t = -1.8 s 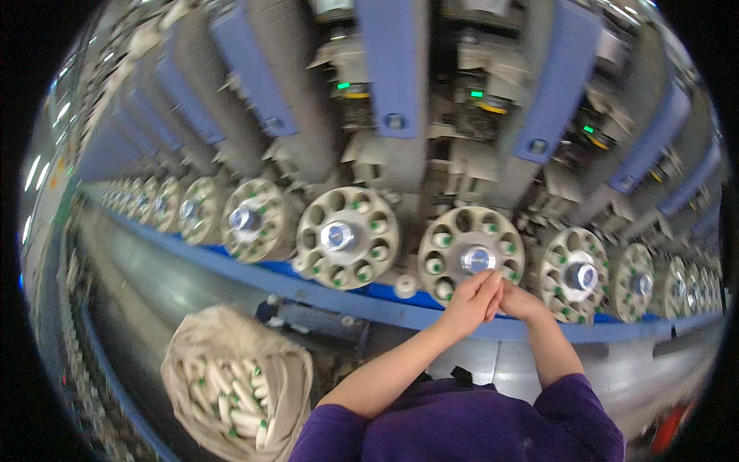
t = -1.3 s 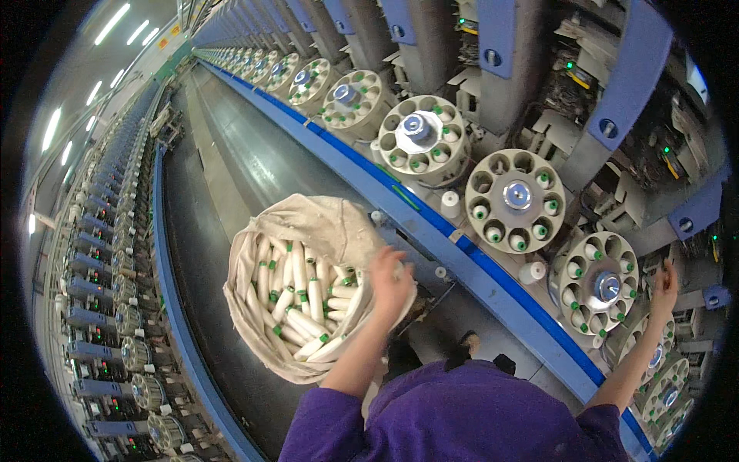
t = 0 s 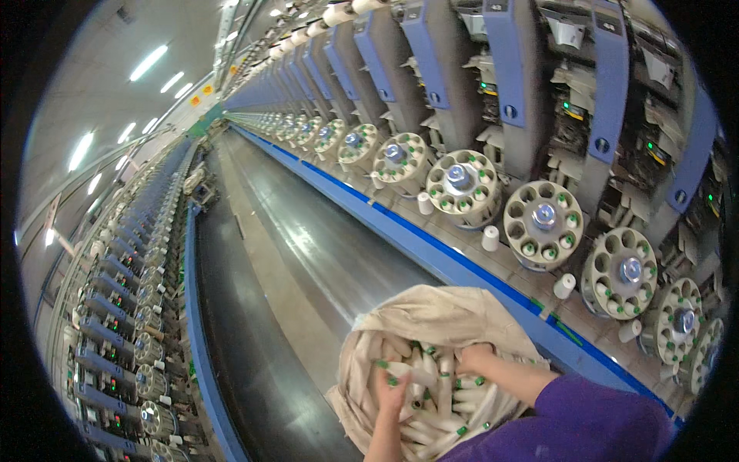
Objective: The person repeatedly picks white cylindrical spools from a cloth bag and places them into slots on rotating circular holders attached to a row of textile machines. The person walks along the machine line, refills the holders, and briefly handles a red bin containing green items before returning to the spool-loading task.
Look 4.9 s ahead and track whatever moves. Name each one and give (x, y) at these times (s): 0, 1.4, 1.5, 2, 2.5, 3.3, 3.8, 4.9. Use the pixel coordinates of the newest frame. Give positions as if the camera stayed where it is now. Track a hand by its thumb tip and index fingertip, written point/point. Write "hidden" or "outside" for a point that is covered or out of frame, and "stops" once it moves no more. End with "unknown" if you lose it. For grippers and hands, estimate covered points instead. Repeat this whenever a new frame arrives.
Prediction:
cloth bag of white spools: (430, 375) (559, 226) (559, 226) (559, 226) (559, 226) (559, 226) (559, 226) (388, 316)
bunch of white yarn spools: (410, 375) (581, 253) (580, 253) (605, 234) (577, 248) hidden hidden hidden
left hand: (409, 372)/(394, 361) (548, 222)/(561, 228) (550, 221)/(561, 228) (606, 233)/(602, 229) (567, 208)/(554, 191) (634, 286)/(634, 289) (599, 245)/(591, 249) (419, 386)/(401, 369)
right hand: (457, 373)/(468, 357) (618, 281)/(609, 289) (642, 272)/(630, 275) (626, 264)/(626, 275) (605, 284)/(596, 302) (646, 251)/(640, 257) (608, 262)/(602, 271) (640, 272)/(647, 263)

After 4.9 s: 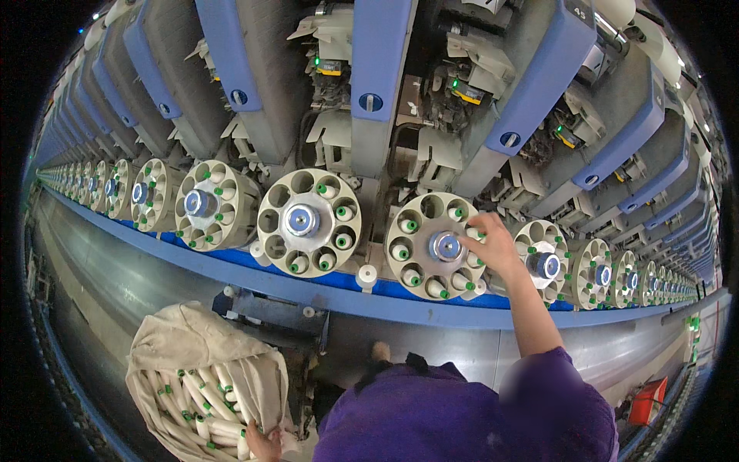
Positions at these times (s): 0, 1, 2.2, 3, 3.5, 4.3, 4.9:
cloth bag of white spools: (208, 387) (177, 390) (107, 271) stops
bunch of white yarn spools: hidden hidden (219, 388) (203, 316) (225, 244) (230, 221) (249, 226)
left hand: (282, 428)/(257, 418) (306, 392)/(296, 390) (220, 418)/(228, 409) (180, 290)/(195, 280) (193, 224)/(208, 214) (201, 187)/(215, 187) (235, 198)/(232, 187)
right hand: (462, 243)/(470, 227) (311, 327)/(309, 320) (264, 395)/(270, 394) (230, 301)/(226, 320) (331, 200)/(322, 217) (273, 236)/(273, 233) (329, 213)/(324, 225)

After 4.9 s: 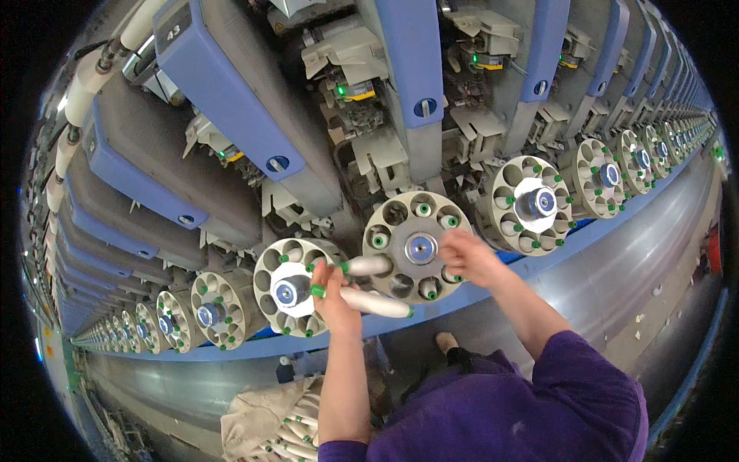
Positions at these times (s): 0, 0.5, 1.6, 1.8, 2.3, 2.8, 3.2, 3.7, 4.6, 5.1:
cloth bag of white spools: (277, 425) (277, 425) (277, 425) (277, 425) (277, 425) outside (277, 461) (280, 444) (230, 438) (230, 438)
bunch of white yarn spools: (367, 289) (357, 314) hidden hidden hidden hidden hidden hidden hidden hidden
bunch of white yarn spools: hidden hidden hidden hidden hidden hidden outside outside (254, 419) (238, 390)
left hand: (337, 270)/(323, 261) (298, 305)/(298, 295) (366, 323)/(366, 322) (379, 342)/(379, 341) (321, 434)/(317, 433) outside outside outside/(327, 457) (220, 423)/(226, 413) (213, 401)/(217, 390)
right hand: (446, 233)/(447, 246) (431, 275)/(433, 289) (442, 238)/(442, 225) (451, 251)/(449, 245) (360, 318)/(356, 311) (375, 437)/(366, 433) (371, 443)/(363, 436) (367, 445)/(356, 434) (292, 400)/(295, 412) (266, 370)/(266, 367)

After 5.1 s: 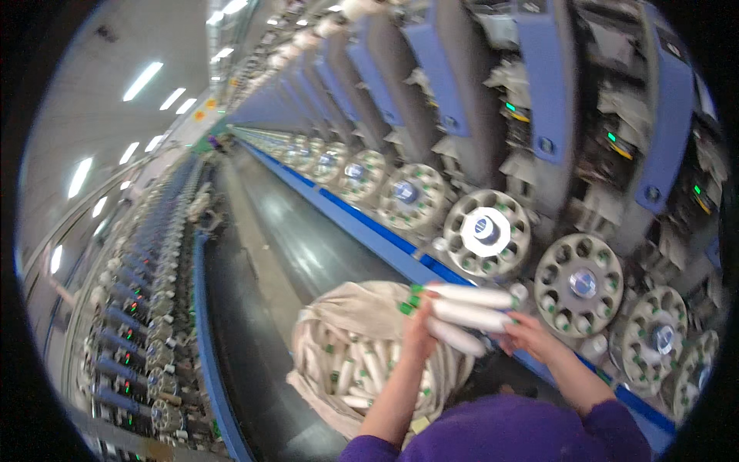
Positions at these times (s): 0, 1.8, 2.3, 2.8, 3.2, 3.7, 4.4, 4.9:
bunch of white yarn spools: (464, 316) (448, 345) (431, 338) (428, 303) (458, 305) (472, 301) (494, 293) (511, 292)
left hand: (425, 302)/(434, 295) (431, 325)/(438, 321) (405, 320)/(413, 316) (387, 283)/(401, 274) (419, 282)/(433, 275) (430, 275)/(448, 270) (457, 272)/(472, 266) (472, 263)/(490, 261)

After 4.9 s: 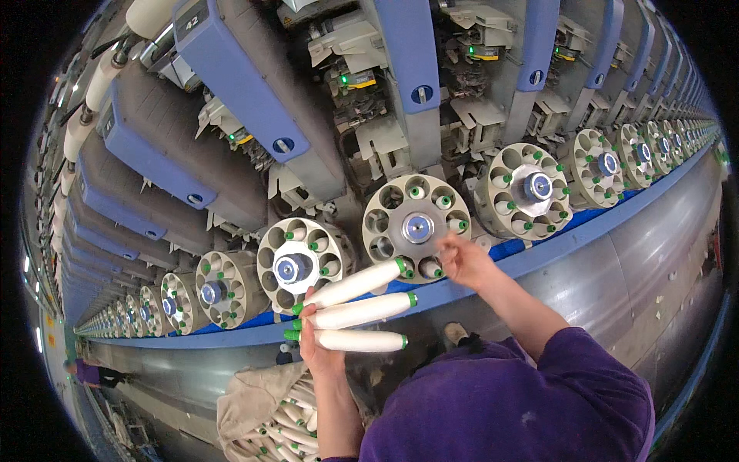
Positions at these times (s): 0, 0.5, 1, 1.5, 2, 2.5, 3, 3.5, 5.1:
bunch of white yarn spools: (358, 311) (348, 288) hidden hidden hidden hidden hidden hidden hidden
white yarn spool with green tip: hidden hidden (366, 298) (424, 345) (569, 405) (659, 422) (650, 377) (675, 306) (706, 180)
left hand: (301, 323)/(314, 306) (319, 293)/(323, 282) (357, 277)/(343, 256) (416, 325)/(417, 309) (523, 306)/(525, 309) unknown
right hand: (450, 230)/(438, 237) (423, 254)/(416, 262) (418, 235)/(430, 230) (432, 314)/(418, 310) (525, 348)/(513, 344) (646, 436)/(644, 421) (641, 388)/(632, 381) (674, 331)/(664, 322) (724, 229)/(721, 232)

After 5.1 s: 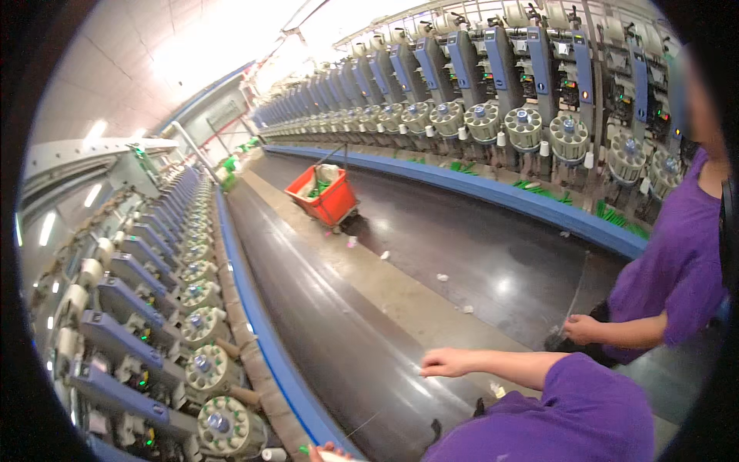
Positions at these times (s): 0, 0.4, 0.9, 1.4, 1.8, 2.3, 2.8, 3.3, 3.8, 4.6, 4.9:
white yarn spool with green tip: (329, 456) (270, 367) (263, 297) (245, 269) (237, 253) hidden hidden hidden hidden (264, 203) hidden
left hand: (316, 450)/(335, 447) (281, 362)/(275, 363) (249, 288)/(253, 291) (243, 276)/(247, 281) (239, 248)/(240, 254) (272, 237)/(271, 242) (274, 219)/(273, 223) (263, 205)/(263, 209) (263, 205)/(262, 209) (266, 202)/(266, 205) (271, 202)/(270, 205)
right hand: (429, 380)/(431, 379) (385, 328)/(393, 335) (371, 283)/(376, 287) (300, 233)/(305, 237) (298, 200)/(301, 202) (323, 208)/(325, 206) (318, 202)/(322, 206) (309, 202)/(316, 202) (313, 196)/(318, 197) (318, 208)/(323, 208) (321, 205)/(324, 206)

